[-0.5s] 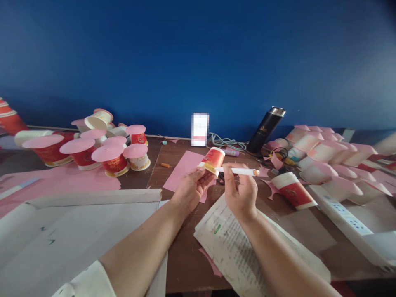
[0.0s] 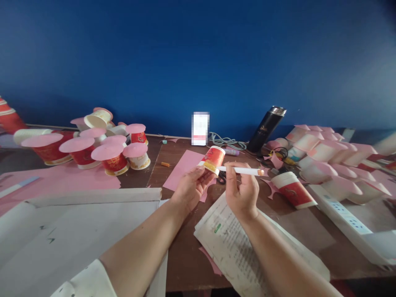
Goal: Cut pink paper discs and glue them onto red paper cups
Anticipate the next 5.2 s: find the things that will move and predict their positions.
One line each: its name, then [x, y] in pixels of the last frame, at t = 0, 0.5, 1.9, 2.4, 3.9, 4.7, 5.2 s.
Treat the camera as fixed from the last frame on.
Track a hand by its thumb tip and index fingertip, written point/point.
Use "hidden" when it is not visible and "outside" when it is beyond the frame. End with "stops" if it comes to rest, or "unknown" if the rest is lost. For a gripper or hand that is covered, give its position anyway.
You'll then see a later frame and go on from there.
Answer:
left hand: [205, 167]/[207, 166] [204, 167]/[207, 165] [205, 166]/[207, 166] [206, 166]/[209, 166] [209, 166]/[213, 167] stops

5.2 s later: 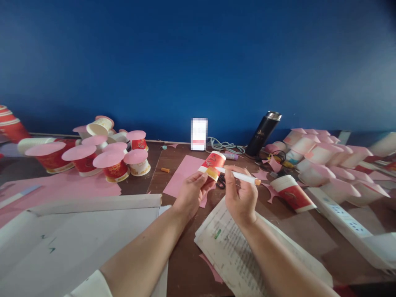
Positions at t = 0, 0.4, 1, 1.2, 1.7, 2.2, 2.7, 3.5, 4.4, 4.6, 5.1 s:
red and white paper cup: [213, 165] [213, 163] [212, 162] [212, 162] [212, 161] [209, 155] [219, 164] [218, 162] [199, 162] [192, 161] [193, 167]
white pen with orange end: [240, 177] [239, 177] [232, 178] [228, 179] [231, 179] [235, 170] [234, 175] [234, 169] [223, 178] [226, 176] [232, 178]
left hand: [209, 172]/[212, 173] [208, 171]/[208, 171] [204, 171]/[204, 169] [205, 172]/[205, 170] [204, 172]/[205, 168] [196, 169]/[199, 163] [203, 175]/[207, 170] [213, 178]/[215, 173] [187, 161]/[198, 157] [181, 160]/[191, 159] [183, 164]/[190, 161]
right hand: [230, 173]/[224, 171] [228, 173]/[222, 169] [225, 177]/[220, 170] [221, 177]/[216, 172] [224, 177]/[218, 172] [234, 162]/[229, 163] [220, 169]/[221, 169] [228, 168]/[229, 165] [213, 172]/[216, 170] [219, 170]/[221, 168] [223, 175]/[220, 167]

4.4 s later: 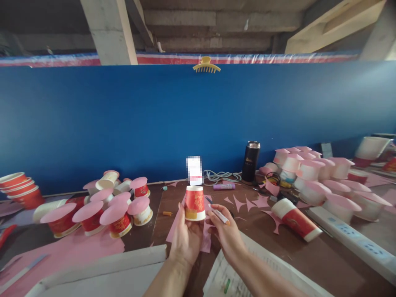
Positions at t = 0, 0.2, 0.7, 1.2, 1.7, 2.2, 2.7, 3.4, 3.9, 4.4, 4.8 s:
red and white paper cup: [195, 203] [189, 203] [192, 208] [200, 207] stops
white pen with orange end: [220, 215] [222, 212] [225, 215] [228, 216] [228, 217] [227, 216] [228, 215] [228, 216] [228, 216] [226, 217] [224, 218]
left hand: [184, 204]/[194, 197] [179, 203]/[188, 200] [182, 206]/[189, 202] [193, 207]/[196, 199] [196, 209]/[203, 203] unknown
right hand: [209, 211]/[212, 207] [214, 208]/[217, 205] [216, 214]/[213, 205] [220, 215]/[215, 205] [219, 215]/[216, 207] [218, 214]/[216, 206] [219, 214]/[216, 205] [219, 214]/[216, 205] [220, 213]/[217, 205] [217, 215]/[214, 207] [216, 217]/[213, 209]

